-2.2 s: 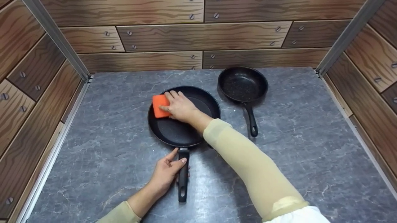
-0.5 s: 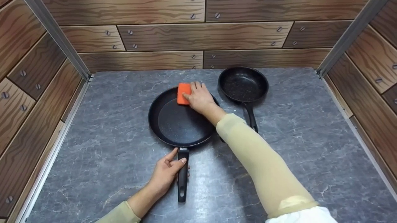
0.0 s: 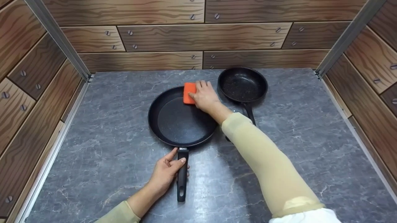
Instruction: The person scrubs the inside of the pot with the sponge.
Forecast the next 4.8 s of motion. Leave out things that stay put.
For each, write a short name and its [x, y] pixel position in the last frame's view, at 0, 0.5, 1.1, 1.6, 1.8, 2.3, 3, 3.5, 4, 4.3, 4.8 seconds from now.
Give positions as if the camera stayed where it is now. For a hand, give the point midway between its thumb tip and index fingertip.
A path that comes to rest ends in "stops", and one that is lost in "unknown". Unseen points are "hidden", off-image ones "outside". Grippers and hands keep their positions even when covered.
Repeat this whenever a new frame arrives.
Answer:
orange sponge: [191, 93] [196, 93] [202, 95] [204, 97] [206, 98] [208, 104] [210, 110] [211, 115] [211, 120] [211, 121] [208, 128]
right hand: [199, 101] [205, 102] [212, 104] [214, 107] [216, 108] [218, 114] [220, 120] [220, 124] [219, 127] [220, 128] [217, 134]

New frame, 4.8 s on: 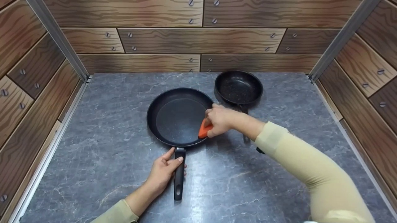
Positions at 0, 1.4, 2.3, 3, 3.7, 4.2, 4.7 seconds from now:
orange sponge: [205, 128] [189, 137] [179, 135] [170, 130] [164, 124] [162, 118] [163, 113]
right hand: [214, 135] [196, 141] [185, 141] [176, 137] [171, 131] [168, 126] [169, 121]

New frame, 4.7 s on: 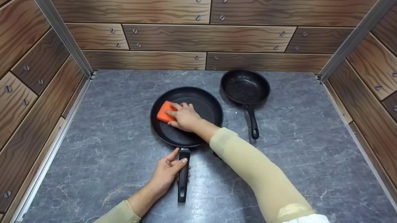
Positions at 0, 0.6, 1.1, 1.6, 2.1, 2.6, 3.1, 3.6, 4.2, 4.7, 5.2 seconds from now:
orange sponge: [167, 112] [175, 106] [183, 104] [189, 104] [194, 105] [197, 107] [199, 110] [201, 114] [201, 119] [200, 123] [198, 125]
right hand: [173, 121] [180, 114] [187, 112] [194, 112] [199, 114] [201, 116] [205, 118] [206, 123] [207, 128] [206, 132] [205, 134]

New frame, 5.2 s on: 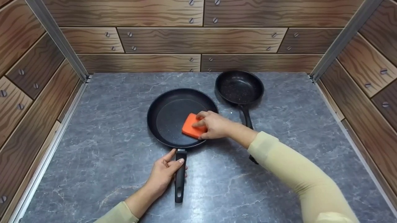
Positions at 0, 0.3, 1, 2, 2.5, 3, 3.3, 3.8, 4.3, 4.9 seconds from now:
orange sponge: [194, 126] [189, 129] [176, 132] [170, 122] [175, 116] [184, 113] [193, 106] [220, 102] [249, 105] [265, 117]
right hand: [201, 135] [197, 138] [183, 140] [178, 130] [182, 124] [191, 120] [200, 114] [227, 112] [255, 114] [270, 123]

